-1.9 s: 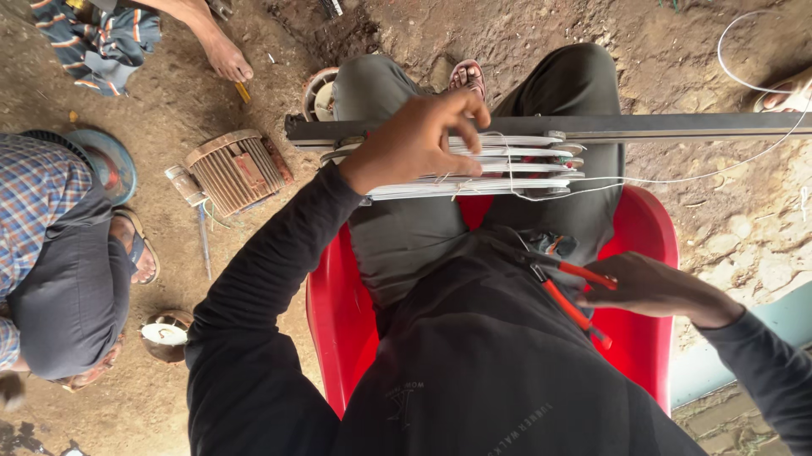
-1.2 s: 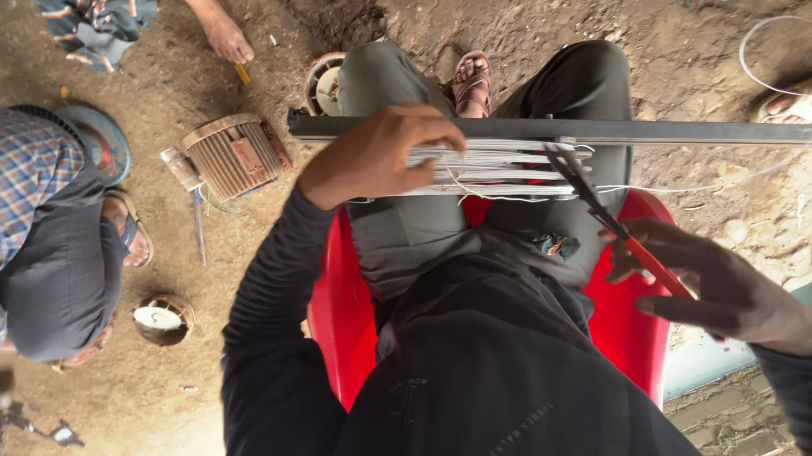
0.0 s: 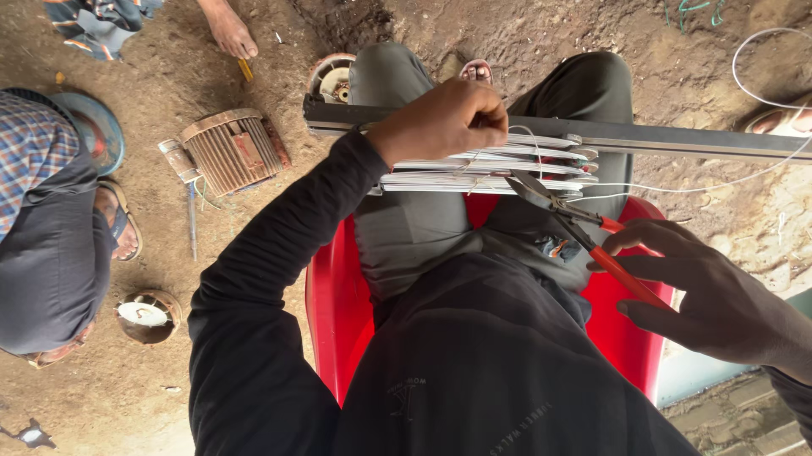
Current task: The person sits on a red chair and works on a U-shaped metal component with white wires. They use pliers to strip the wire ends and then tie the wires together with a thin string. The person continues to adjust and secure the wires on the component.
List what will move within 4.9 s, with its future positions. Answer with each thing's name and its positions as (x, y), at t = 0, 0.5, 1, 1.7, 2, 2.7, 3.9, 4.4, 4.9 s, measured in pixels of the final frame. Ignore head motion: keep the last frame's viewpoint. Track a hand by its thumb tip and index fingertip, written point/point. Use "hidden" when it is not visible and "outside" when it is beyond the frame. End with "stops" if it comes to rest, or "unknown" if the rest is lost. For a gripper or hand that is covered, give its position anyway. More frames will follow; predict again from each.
red-handled pliers: (579, 228) (556, 197) (540, 180) (554, 273) stops
metal bar winding frame with white wire coils: (497, 152) (497, 152) (497, 152) (497, 152) (497, 164) (506, 171) (473, 170) stops
short thin white tie string: (532, 134) (526, 125) (516, 105) (517, 168) hidden hidden (462, 181) (477, 173) (467, 180)
left hand: (501, 143)/(493, 136) (509, 121)/(504, 107) (507, 107)/(505, 95) (506, 175)/(503, 148) (503, 192)/(502, 164) (489, 210)/(496, 184) (439, 204)/(416, 189) stops
right hand: (623, 316)/(604, 267) (591, 274)/(572, 232) (570, 248)/(552, 215) (566, 309)/(566, 270) (501, 205)/(506, 160) (652, 275)/(650, 256) (493, 178)/(496, 171) (501, 173)/(505, 166) (487, 187)/(488, 177)

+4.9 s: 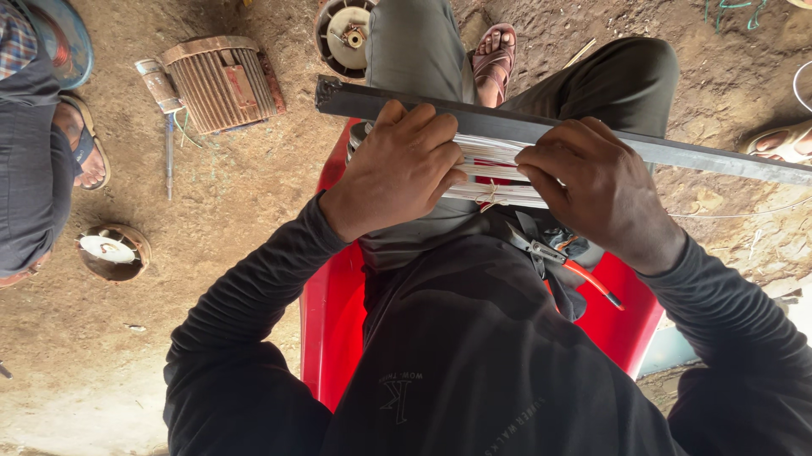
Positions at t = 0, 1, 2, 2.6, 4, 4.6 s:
metal bar winding frame with white wire coils: (500, 149) (519, 149) (529, 149) stops
left hand: (463, 182)/(441, 163) (490, 182)/(498, 156) (503, 172)/(509, 154) (510, 163)/(523, 133) (487, 180)/(512, 179) (489, 181)/(497, 166)
right hand: (522, 171)/(526, 161) (515, 162)/(512, 160) (521, 156)/(516, 145) (525, 171)/(537, 157) (511, 169)/(512, 175) (514, 152)/(512, 168)

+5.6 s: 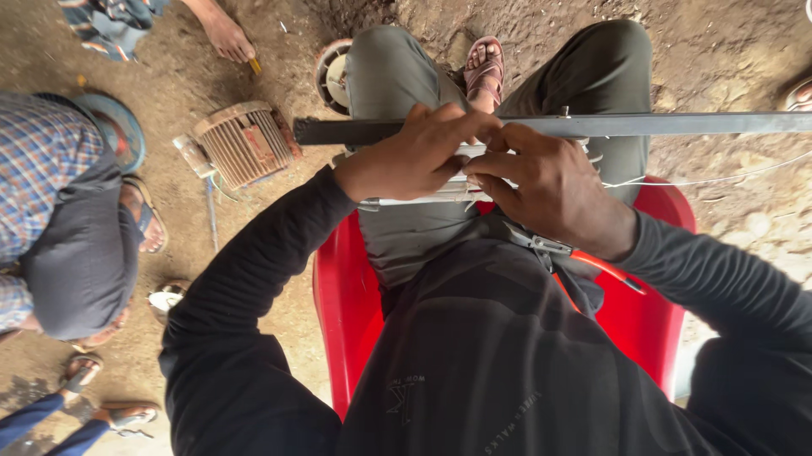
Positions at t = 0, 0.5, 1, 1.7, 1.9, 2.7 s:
left hand: (469, 165)/(495, 135) (483, 171)/(478, 146) (473, 161)/(472, 134) (487, 171)/(481, 157) (480, 161)/(474, 155) (480, 140)/(467, 137)
right hand: (481, 181)/(472, 169) (493, 152)/(503, 139) (489, 162)/(499, 150) (497, 174)/(500, 170) (496, 176)/(500, 173) (498, 218)/(505, 212)

